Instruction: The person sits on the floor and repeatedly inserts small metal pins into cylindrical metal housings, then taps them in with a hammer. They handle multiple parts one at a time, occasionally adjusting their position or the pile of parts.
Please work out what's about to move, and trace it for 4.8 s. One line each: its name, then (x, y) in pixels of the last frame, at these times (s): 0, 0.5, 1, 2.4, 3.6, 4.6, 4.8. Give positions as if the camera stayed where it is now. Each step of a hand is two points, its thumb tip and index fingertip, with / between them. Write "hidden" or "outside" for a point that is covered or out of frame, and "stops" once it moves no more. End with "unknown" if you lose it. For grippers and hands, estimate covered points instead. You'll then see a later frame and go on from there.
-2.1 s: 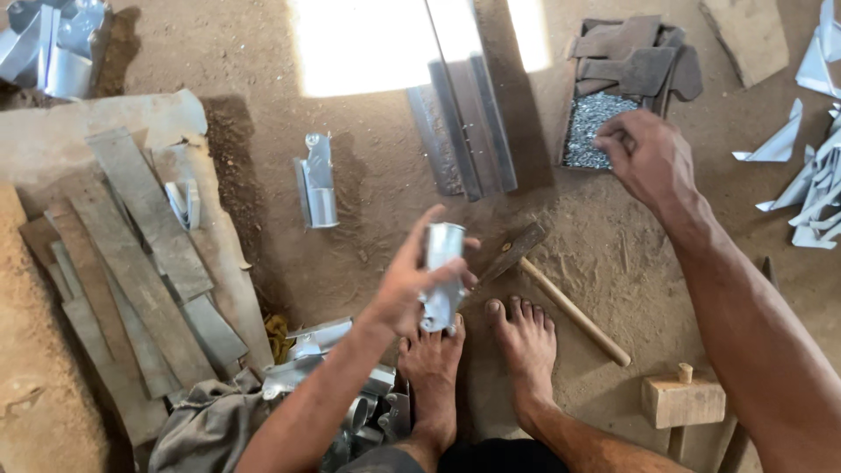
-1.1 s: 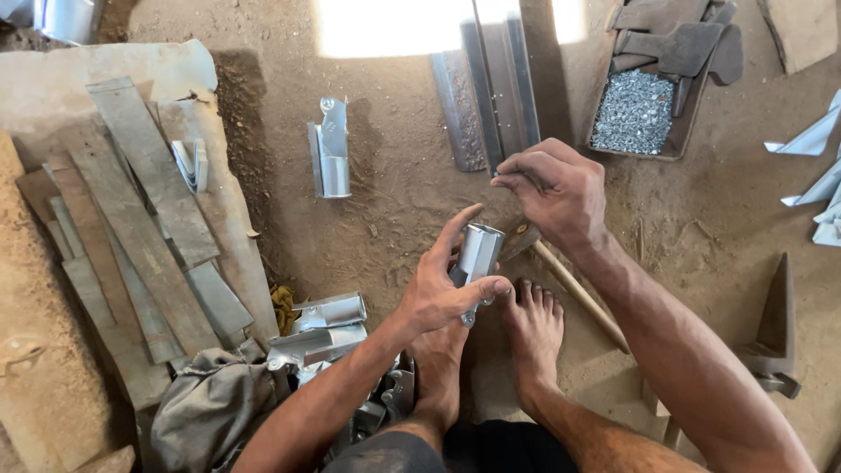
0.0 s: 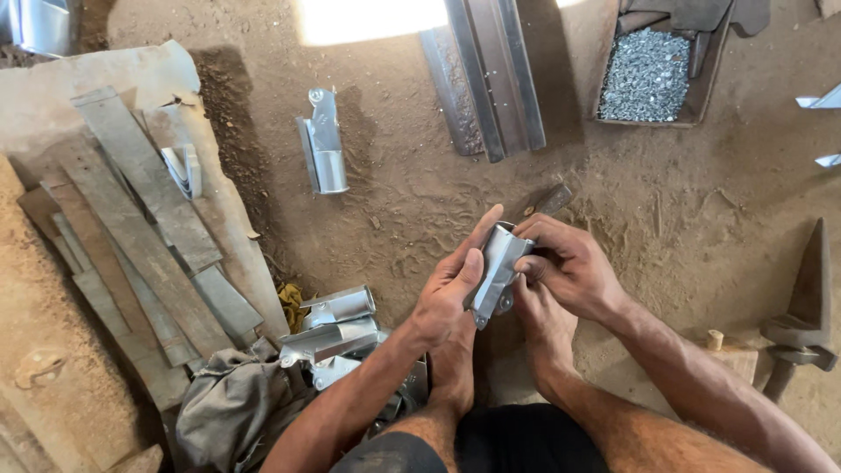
wooden-handled hammer: (552, 202) (552, 202) (552, 202) (552, 202) (628, 241) (674, 242) (586, 198)
cylindrical metal housing: (497, 272) (490, 270) (468, 258) (472, 224) (480, 187) (480, 179) (478, 177)
left hand: (475, 254)/(496, 214) (457, 247)/(496, 216) (469, 259)/(460, 212) (479, 227)/(467, 173) (490, 182)/(477, 129) stops
right hand: (514, 267)/(516, 248) (504, 262)/(511, 243) (502, 214)/(499, 200) (528, 173)/(532, 159) (638, 266)/(644, 268) (639, 266)/(647, 285) (632, 260)/(642, 272)

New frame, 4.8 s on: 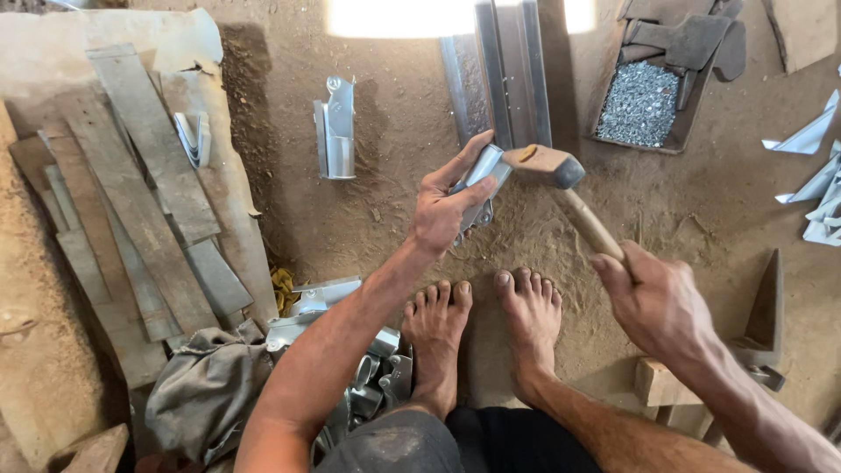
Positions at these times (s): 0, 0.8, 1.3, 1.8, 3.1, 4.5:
wooden-handled hammer: (578, 213) (643, 295) (593, 224) (738, 280) (564, 247) hidden
cylindrical metal housing: (480, 184) (485, 183) (482, 180) (490, 177) (453, 207) (472, 235)
left hand: (490, 183)/(485, 134) (491, 185)/(486, 137) (489, 183)/(484, 134) (493, 180)/(488, 130) (477, 258)/(452, 179) (471, 233)/(477, 199)
right hand: (614, 276)/(622, 289) (607, 270)/(617, 290) (614, 264)/(629, 268) (518, 288)/(518, 274) (653, 107)/(653, 120) (476, 197)/(473, 194)

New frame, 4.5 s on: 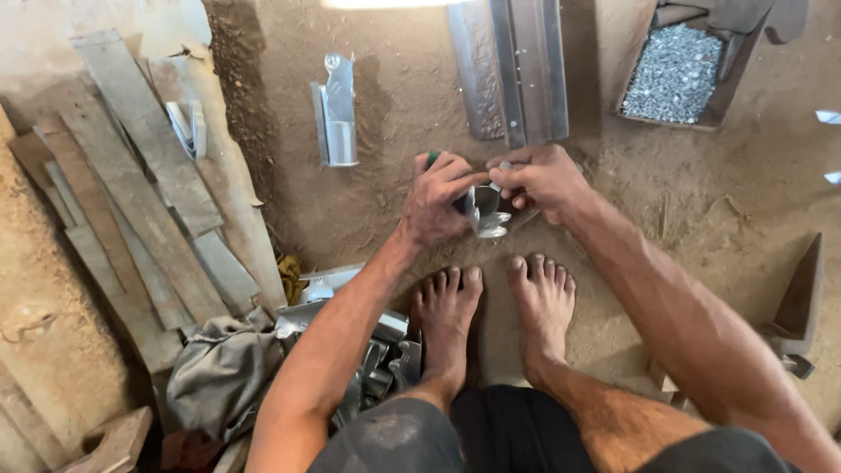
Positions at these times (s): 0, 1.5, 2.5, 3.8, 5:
wooden-handled hammer: hidden (629, 220) (613, 211) (582, 234) (582, 234)
cylindrical metal housing: (486, 210) (471, 164) (472, 153) outside outside
cylindrical metal housing: (336, 113) (336, 113) (336, 113) (336, 113) (477, 226)
left hand: (483, 213)/(489, 177) (485, 175)/(481, 147) (482, 168)/(478, 138) (374, 134)/(305, 68) (490, 231)/(470, 159)
right hand: (489, 174)/(487, 169) (628, 253)/(645, 254) (623, 252)/(642, 244) (635, 99)/(659, 80) (547, 157)/(549, 150)

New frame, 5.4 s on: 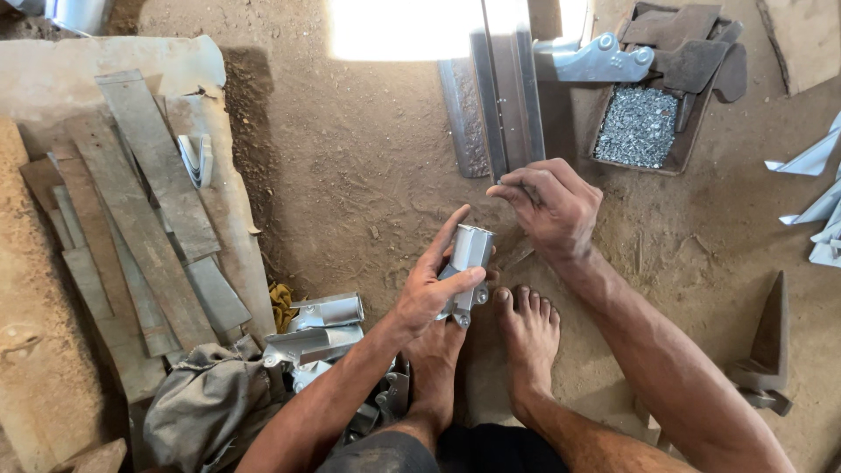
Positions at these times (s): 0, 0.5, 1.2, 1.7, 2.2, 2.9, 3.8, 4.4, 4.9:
wooden-handled hammer: (528, 252) (528, 252) (528, 252) (528, 252) (528, 252) (612, 263) (578, 233) (578, 232) (765, 355)
cylindrical metal housing: (467, 269) (482, 275) (494, 283) (488, 275) (480, 262) (483, 213) (481, 207) (480, 202) (487, 199)
left hand: (478, 274)/(463, 208) (495, 291)/(479, 210) (483, 262)/(498, 226) (489, 272)/(495, 223) (487, 265)/(481, 214) (490, 213)/(478, 161) (489, 209)/(482, 158) (488, 204)/(483, 155) (491, 203)/(486, 153)
right hand: (489, 189)/(509, 180) (507, 261)/(503, 238) (509, 267)/(511, 253) (504, 262)/(507, 246) (539, 272)/(556, 242) (628, 321)/(642, 328) (618, 301)/(630, 298) (611, 297)/(626, 300) (620, 333)/(627, 307)

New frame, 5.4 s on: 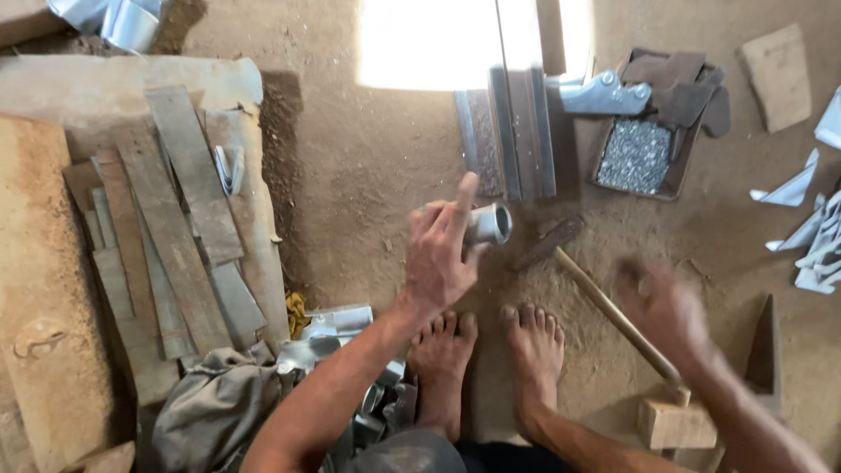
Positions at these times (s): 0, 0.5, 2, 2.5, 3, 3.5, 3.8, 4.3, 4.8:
wooden-handled hammer: (589, 289) (564, 234) (564, 234) (564, 234) (567, 287) (615, 276) (601, 274) (605, 275) (578, 252)
cylindrical metal housing: (484, 226) (445, 259) (474, 266) (471, 260) (464, 208) (467, 225) (465, 225) (467, 220) (468, 218)
left hand: (477, 235)/(475, 185) (461, 267)/(435, 215) (474, 262)/(483, 235) (487, 265)/(486, 233) (478, 212)/(478, 188) (487, 233)/(482, 210) (481, 232)/(477, 209) (479, 228)/(478, 208) (477, 223)/(477, 205)
right hand: (620, 277)/(619, 269) (632, 169)/(641, 166) (479, 259)/(479, 237) (485, 231)/(485, 223) (589, 327)/(599, 320) (624, 324)/(637, 332) (613, 314)/(624, 316) (608, 305)/(625, 312) (606, 305)/(627, 316)

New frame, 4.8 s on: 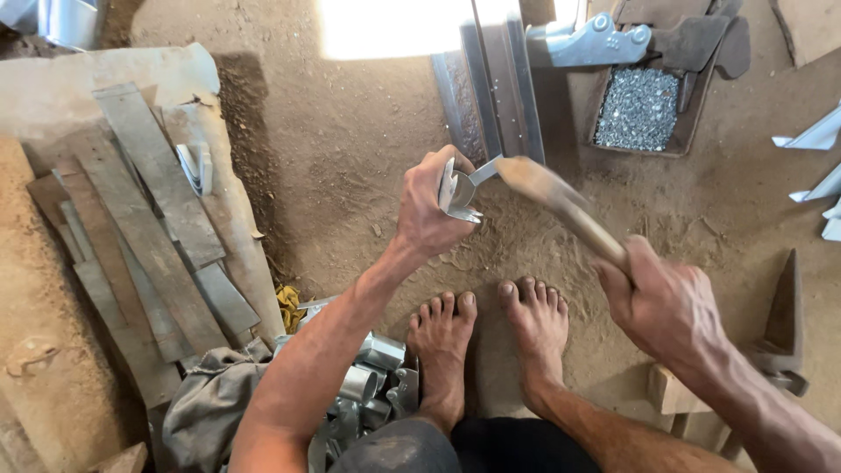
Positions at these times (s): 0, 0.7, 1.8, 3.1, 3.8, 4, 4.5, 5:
wooden-handled hammer: (578, 221) (580, 216) (580, 261) stops
cylindrical metal housing: (460, 192) (459, 183) outside outside outside hidden hidden hidden
cylindrical metal housing: hidden hidden hidden (422, 209) (391, 256) (484, 286) (509, 274) (499, 272)
left hand: (467, 198)/(466, 179) (466, 197)/(464, 174) (445, 35)/outside (392, 240)/(402, 210) (352, 211)/(387, 198) (475, 233)/(486, 196) (483, 236)/(520, 217) (468, 244)/(506, 215)
right hand: (610, 275)/(633, 285) (605, 273)/(631, 286) (626, 193)/(633, 181) (566, 170)/(564, 164) (508, 184)/(514, 171) (515, 254)/(508, 232) (531, 262)/(530, 254) (514, 259)/(521, 238)

